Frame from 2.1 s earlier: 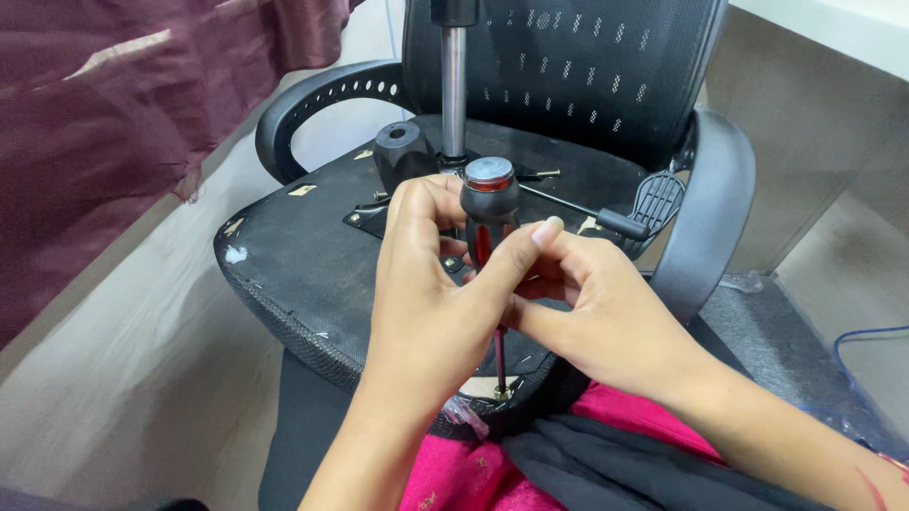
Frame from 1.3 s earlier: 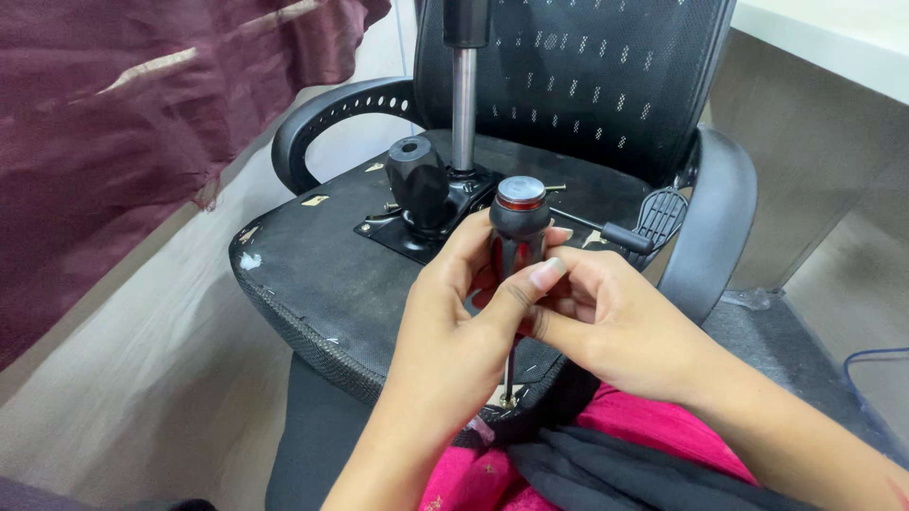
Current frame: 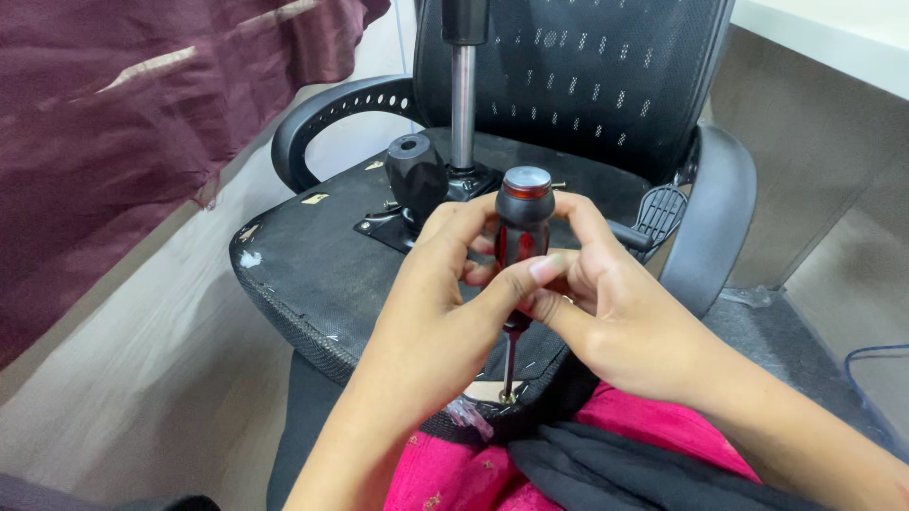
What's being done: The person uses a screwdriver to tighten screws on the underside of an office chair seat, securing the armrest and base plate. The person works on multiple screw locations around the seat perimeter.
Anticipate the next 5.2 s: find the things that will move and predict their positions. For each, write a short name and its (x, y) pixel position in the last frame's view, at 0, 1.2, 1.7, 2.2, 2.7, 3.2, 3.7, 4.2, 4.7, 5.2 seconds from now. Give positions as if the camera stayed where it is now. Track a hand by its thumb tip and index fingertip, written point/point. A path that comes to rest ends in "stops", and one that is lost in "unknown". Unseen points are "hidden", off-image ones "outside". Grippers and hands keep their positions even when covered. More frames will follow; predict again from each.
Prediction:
left hand: (542, 267)/(528, 204) (547, 265)/(504, 225) (545, 260)/(524, 211) (535, 253)/(506, 223) (537, 252)/(528, 203) (544, 264)/(530, 218) (557, 279)/(529, 242) (559, 259)/(536, 236) (554, 258)/(543, 226) (567, 270)/(522, 243)
right hand: (517, 294)/(512, 215) (492, 330)/(473, 262) (514, 287)/(504, 253) (506, 294)/(477, 258) (509, 289)/(496, 246) (506, 303)/(483, 265) (510, 310)/(500, 279) (507, 305)/(491, 280) (508, 305)/(492, 255) (509, 319)/(493, 287)

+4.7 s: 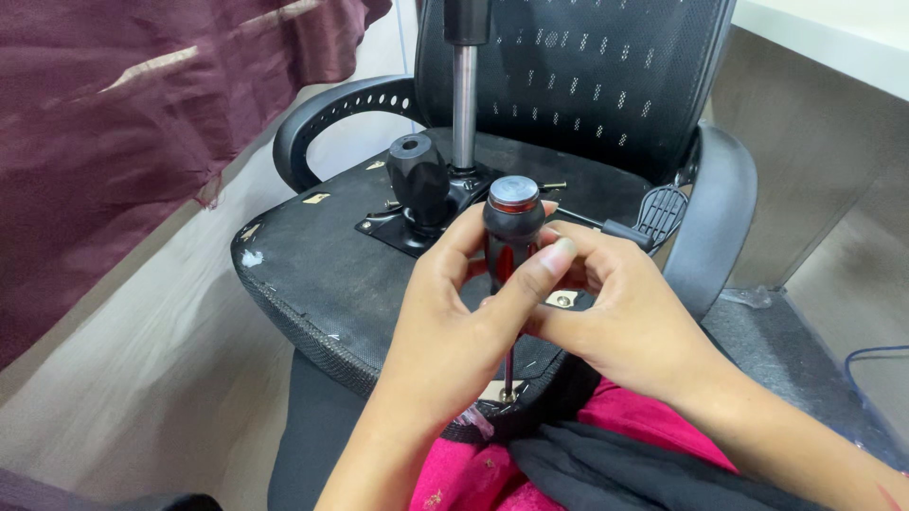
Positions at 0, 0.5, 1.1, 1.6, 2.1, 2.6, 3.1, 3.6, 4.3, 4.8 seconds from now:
left hand: (558, 258)/(547, 226) (570, 270)/(526, 243) (555, 259)/(539, 219) (569, 268)/(515, 228) (544, 254)/(528, 205) (558, 264)/(530, 224) (548, 256)/(525, 226) (547, 259)/(530, 218) (533, 253)/(522, 215) (552, 263)/(524, 231)
right hand: (511, 305)/(495, 255) (512, 319)/(495, 287) (517, 304)/(495, 254) (509, 312)/(508, 273) (520, 294)/(506, 250) (514, 309)/(510, 292) (511, 314)/(499, 258) (507, 300)/(498, 281) (515, 305)/(493, 280) (516, 313)/(507, 281)

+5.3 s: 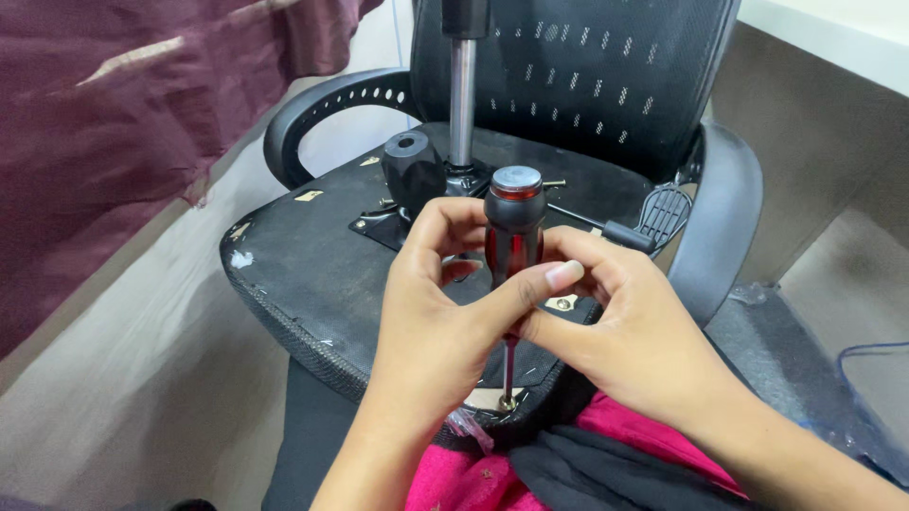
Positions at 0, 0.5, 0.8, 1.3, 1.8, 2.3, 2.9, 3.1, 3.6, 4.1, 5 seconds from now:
red and black screwdriver: (514, 254) (503, 256) (501, 260) (536, 278) (503, 257) hidden hidden hidden (523, 262) (532, 241) (541, 245)
left hand: (561, 272)/(513, 227) (503, 273)/(516, 224) (490, 292)/(516, 243) (504, 265)/(543, 260) (503, 188)/(546, 254) (503, 187)/(523, 256) (514, 198)/(524, 247) (518, 196)/(512, 234) (522, 264)/(561, 260) (521, 216)/(568, 235) (550, 205)/(593, 221)
right hand: (516, 318)/(507, 260) (506, 307)/(493, 268) (499, 304)/(505, 277) (552, 305)/(542, 273) (550, 325)/(548, 302) (527, 309)/(530, 293) (526, 337)/(534, 334) (531, 326)/(543, 331) (527, 307)/(559, 292) (516, 281)/(537, 260) (525, 258)/(523, 250)

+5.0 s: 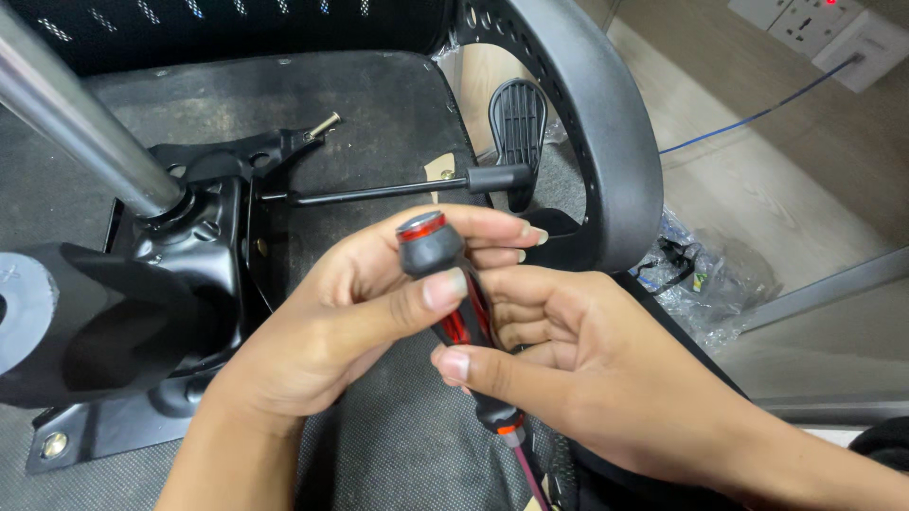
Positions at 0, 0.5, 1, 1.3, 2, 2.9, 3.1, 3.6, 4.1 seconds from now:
red and black screwdriver: (466, 329) (458, 300) (418, 274) (380, 345) hidden hidden hidden hidden outside
left hand: (467, 283)/(513, 233) (436, 243)/(467, 212) (388, 222)/(416, 191) (355, 306)/(370, 216) unknown
right hand: (454, 369)/(421, 325) (448, 333)/(420, 305) (409, 296)/(373, 282) (366, 366)/(319, 335) outside outside outside outside outside

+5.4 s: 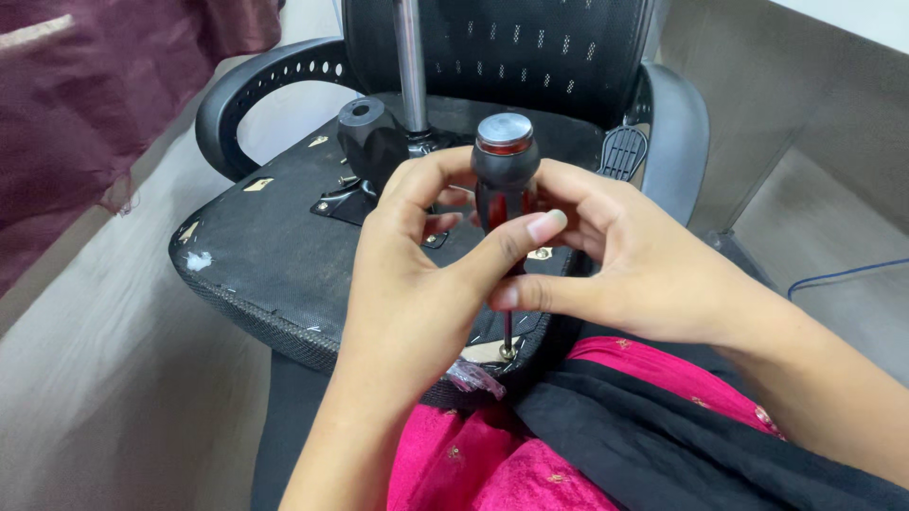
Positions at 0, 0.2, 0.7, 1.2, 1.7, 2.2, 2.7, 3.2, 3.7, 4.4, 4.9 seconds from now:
red and black screwdriver: (504, 210) (497, 216) (509, 206) (501, 204) (514, 219) (513, 220) (512, 228) (506, 227) (516, 222) (516, 215) (515, 186)
left hand: (539, 227)/(501, 170) (556, 223)/(494, 175) (538, 222)/(504, 177) (523, 219)/(509, 158) (558, 231)/(497, 198) (557, 240)/(512, 184) (562, 245)/(528, 189) (553, 245)/(497, 208) (557, 248)/(537, 193) (554, 241)/(502, 197) (517, 212)/(507, 164)
right hand: (508, 293)/(475, 206) (516, 270)/(487, 217) (506, 281)/(481, 196) (511, 252)/(482, 192) (535, 272)/(518, 205) (514, 284)/(487, 220) (527, 278)/(496, 215) (516, 301)/(489, 218) (526, 275)/(502, 215) (518, 276)/(516, 219) (520, 251)/(510, 162)

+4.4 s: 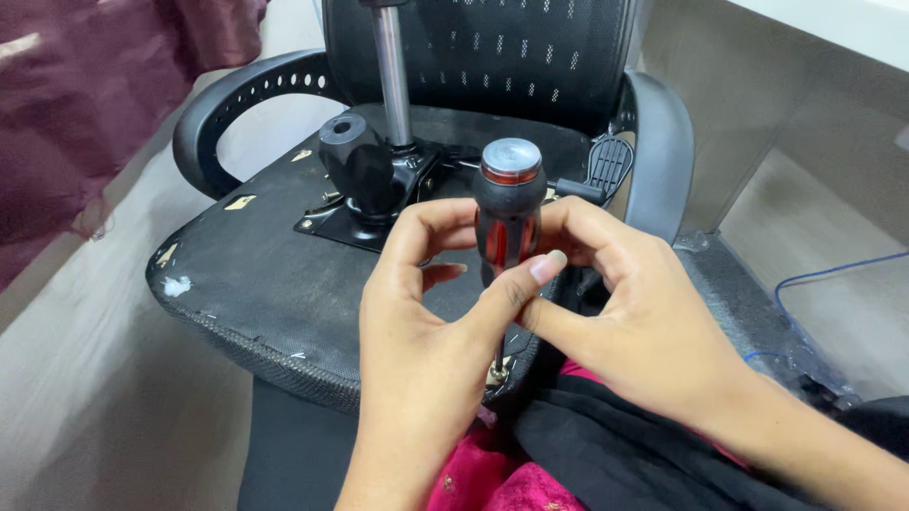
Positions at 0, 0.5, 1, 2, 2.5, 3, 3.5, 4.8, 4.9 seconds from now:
red and black screwdriver: (507, 238) (506, 209) (516, 221) (515, 234) (510, 232) (518, 233) (519, 241) (509, 259) (520, 249)
left hand: (548, 268)/(492, 220) (509, 239)/(497, 185) (532, 257)/(486, 222) (540, 264)/(515, 211) (547, 263)/(515, 224) (548, 275)/(515, 245) (550, 279)/(531, 237) (577, 289)/(544, 241) (565, 292)/(555, 245)
right hand: (511, 301)/(507, 241) (512, 278)/(499, 182) (514, 288)/(510, 184) (529, 299)/(521, 181) (533, 297)/(532, 195) (534, 314)/(524, 195) (542, 298)/(523, 209) (543, 316)/(510, 205) (540, 313)/(509, 211)

